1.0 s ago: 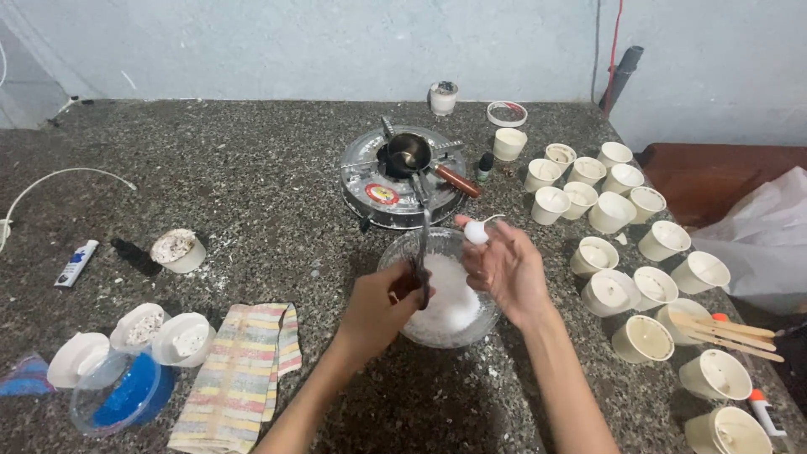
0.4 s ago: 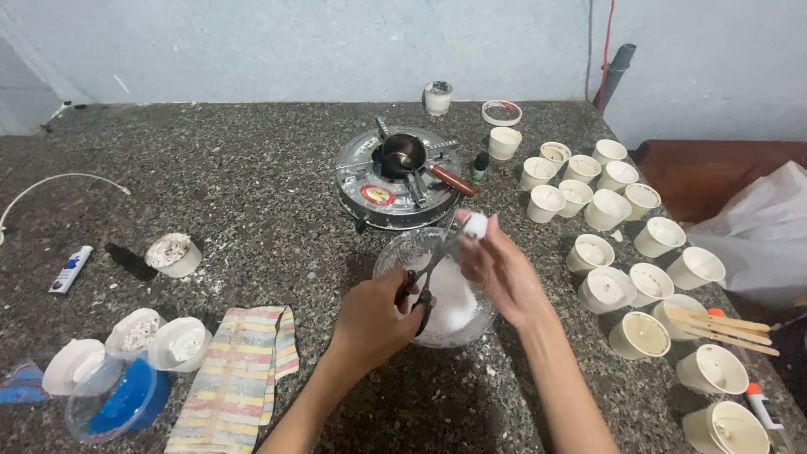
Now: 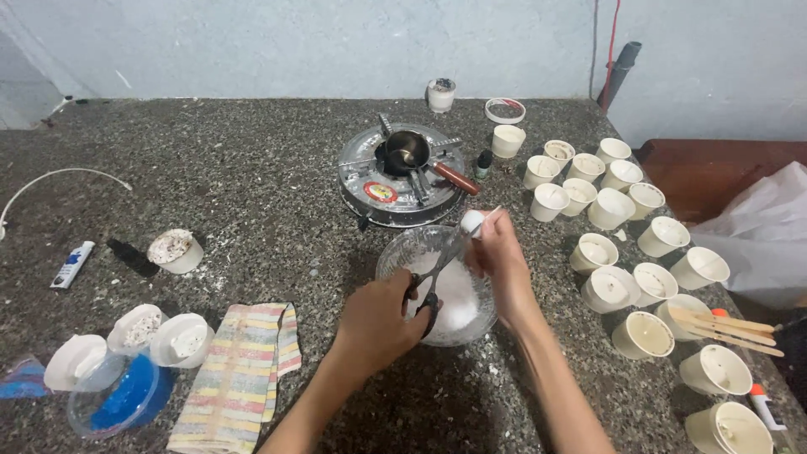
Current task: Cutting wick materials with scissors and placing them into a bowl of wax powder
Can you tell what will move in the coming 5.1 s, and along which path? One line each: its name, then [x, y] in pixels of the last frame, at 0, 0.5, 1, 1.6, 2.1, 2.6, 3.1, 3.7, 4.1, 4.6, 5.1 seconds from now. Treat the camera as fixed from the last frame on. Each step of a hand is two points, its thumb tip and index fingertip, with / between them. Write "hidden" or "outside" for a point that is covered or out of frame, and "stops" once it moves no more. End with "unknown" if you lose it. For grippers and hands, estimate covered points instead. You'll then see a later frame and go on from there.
black-handled scissors: [438, 266] [440, 268] [435, 238] [427, 231] [429, 244] [444, 244] [431, 253] [445, 268] stops
white candle with wick: [473, 224] [475, 224] [455, 238] [464, 239] [471, 234] [470, 228] [457, 234] [447, 245] stops
left hand: [423, 304]/[412, 296] [439, 306]/[417, 314] [415, 284]/[407, 256] [409, 272]/[403, 261] [405, 245]/[399, 231] [428, 254]/[447, 225] [422, 255]/[444, 227] [449, 271]/[443, 224] stops
right hand: [491, 220]/[469, 220] [488, 221]/[479, 236] [468, 229]/[446, 233] [445, 238]/[445, 233] [467, 229]/[454, 233] [467, 239]/[462, 215] [456, 234]/[451, 213] [466, 241]/[448, 227] [461, 242]/[449, 220] [468, 235]/[449, 227] [474, 231]/[442, 235]

